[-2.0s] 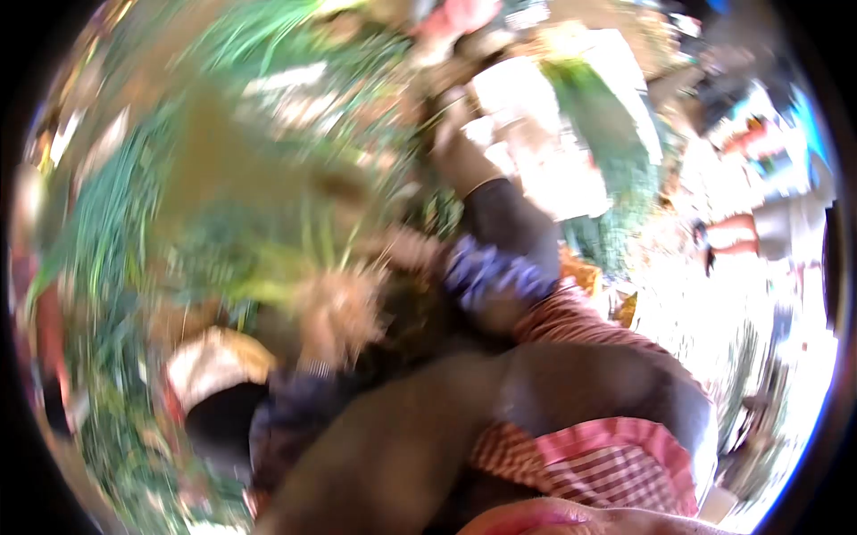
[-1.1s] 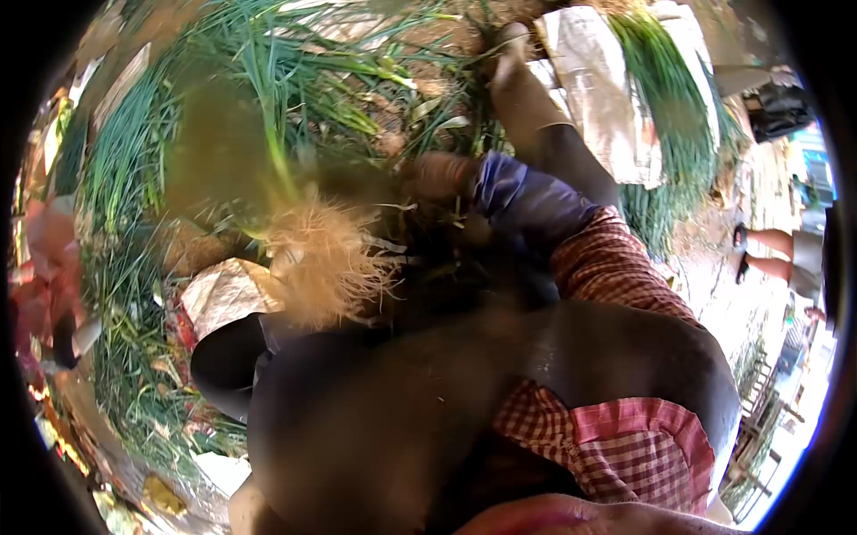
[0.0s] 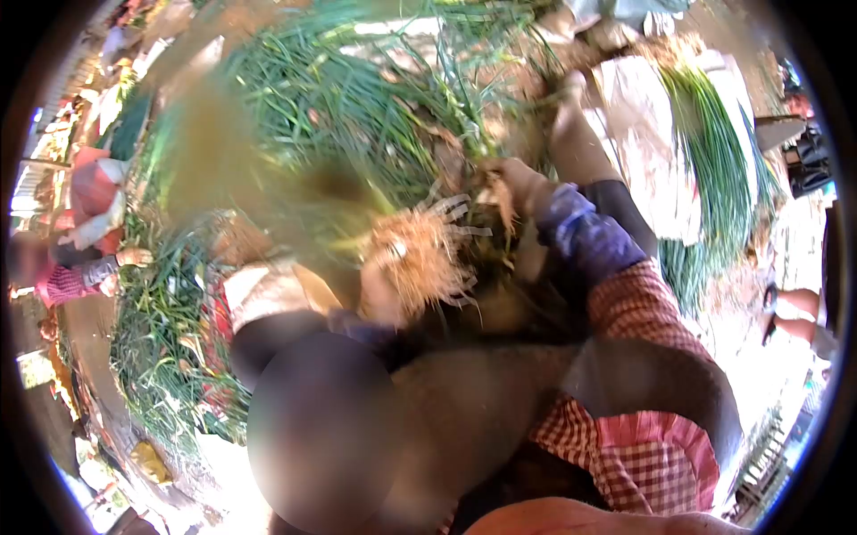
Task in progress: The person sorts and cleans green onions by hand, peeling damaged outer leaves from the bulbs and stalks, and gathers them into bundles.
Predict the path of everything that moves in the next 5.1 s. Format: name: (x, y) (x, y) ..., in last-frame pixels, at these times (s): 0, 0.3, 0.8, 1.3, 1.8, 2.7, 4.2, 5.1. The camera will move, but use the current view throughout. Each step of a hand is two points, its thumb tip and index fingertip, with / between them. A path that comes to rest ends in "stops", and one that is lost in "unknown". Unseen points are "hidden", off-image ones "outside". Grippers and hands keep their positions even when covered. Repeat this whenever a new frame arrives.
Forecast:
bunch of green onions with roots: (341, 227) (383, 217) (372, 213) (368, 215) (352, 222) (369, 229) (393, 210) (397, 218)
left hand: (400, 247)/(415, 218) (417, 248)/(428, 232) (421, 252)/(433, 239) (415, 250)/(425, 233) (405, 255)/(418, 238) (418, 256)/(428, 227) (405, 268)/(427, 226) (412, 244)/(438, 232)
right hand: (480, 157)/(472, 167) (421, 209)/(407, 215) (423, 170)/(425, 181) (428, 196)/(417, 204) (406, 215)/(430, 214) (439, 167)/(433, 175) (452, 196)/(452, 208) (449, 190)/(433, 208)

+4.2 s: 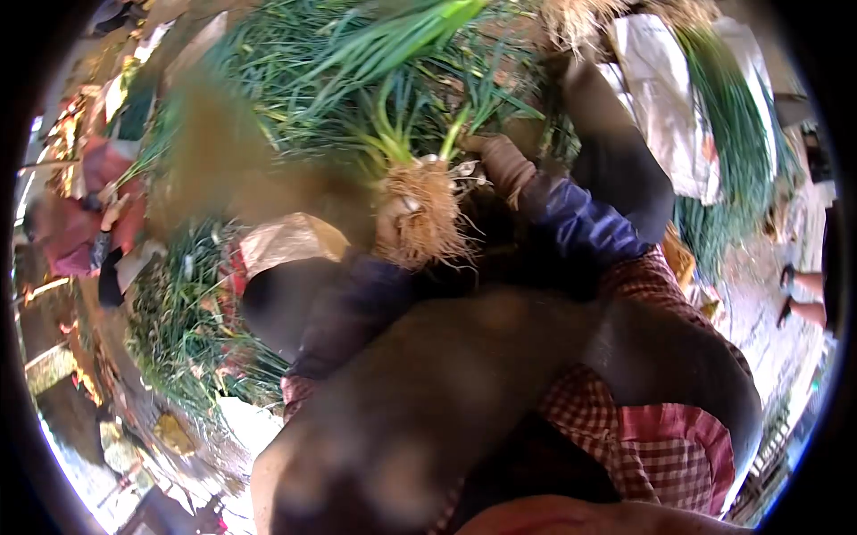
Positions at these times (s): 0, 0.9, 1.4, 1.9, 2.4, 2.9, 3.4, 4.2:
bunch of green onions with roots: (399, 147) (404, 156) (390, 161) (386, 156) (400, 162) (401, 163) (398, 163) (441, 121)
left hand: (411, 202)/(434, 163) (419, 180)/(447, 170) (420, 199)/(438, 179) (414, 197)/(429, 163) (430, 198)/(443, 173) (464, 205)/(468, 183) (460, 200)/(462, 184) (430, 153)/(476, 163)
right hand: (461, 137)/(461, 150) (456, 128)/(440, 147) (448, 157)/(448, 157) (501, 158)/(494, 164) (457, 172)/(454, 166) (456, 158)/(459, 156) (490, 161)/(490, 155) (546, 168)/(529, 150)

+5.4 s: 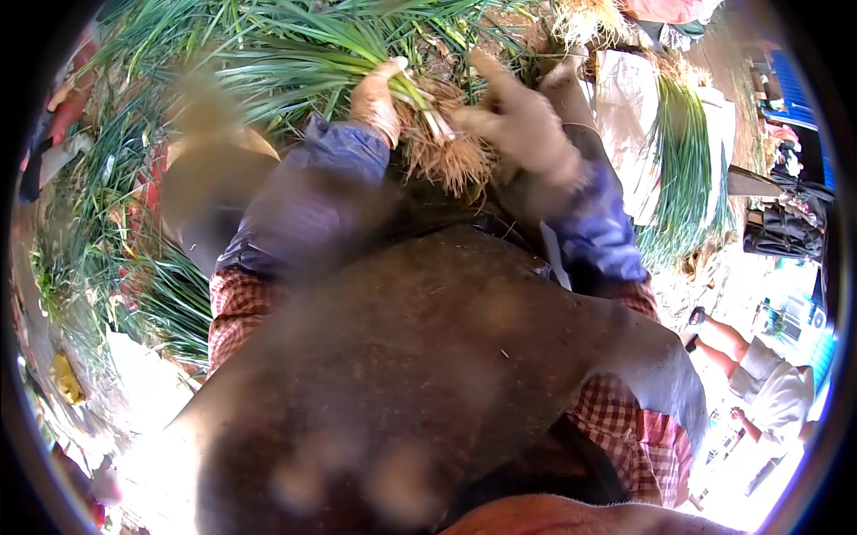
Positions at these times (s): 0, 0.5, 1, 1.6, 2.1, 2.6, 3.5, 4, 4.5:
bunch of green onions with roots: (362, 67) (362, 80) (364, 58) (337, 2) (349, 63) (366, 77) (404, 65) (424, 67) (382, 79)
left hand: (406, 58)/(412, 64) (402, 77)/(403, 80) (412, 80)/(422, 83) (316, 44)/(382, 17) (289, 136)/(374, 109) (304, 121)/(384, 108) (451, 77)/(461, 84) (462, 107)/(461, 94) (418, 81)/(443, 89)
right hand: (459, 117)/(461, 68) (418, 143)/(426, 139) (434, 114)/(441, 71) (500, 125)/(492, 100) (451, 88)/(427, 88) (384, 81)/(352, 122) (460, 119)/(441, 95) (491, 126)/(462, 107) (428, 172)/(420, 116)

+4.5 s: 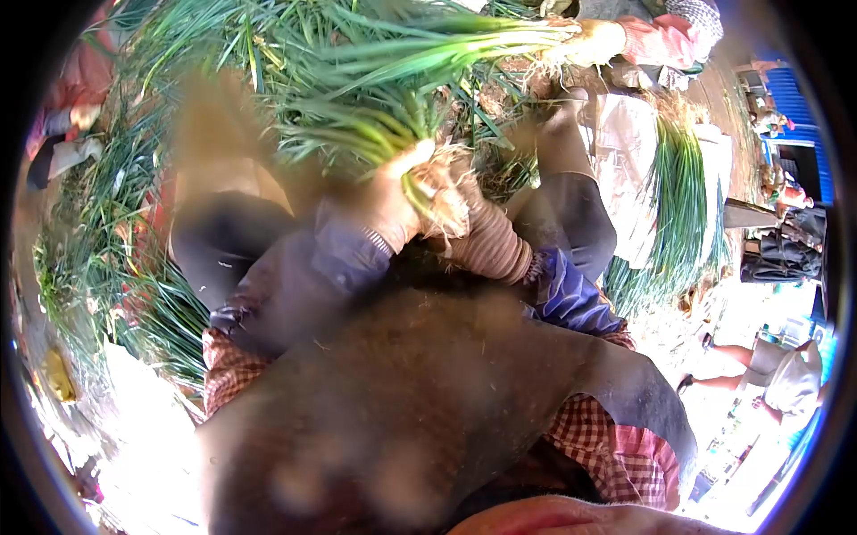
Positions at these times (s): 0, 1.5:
bunch of green onions with roots: (388, 138) (393, 105)
second bunch of green onions: (469, 45) (441, 47)
left hand: (422, 144)/(446, 151) (438, 111)/(462, 110)
right hand: (429, 229)/(423, 176) (473, 86)/(471, 79)

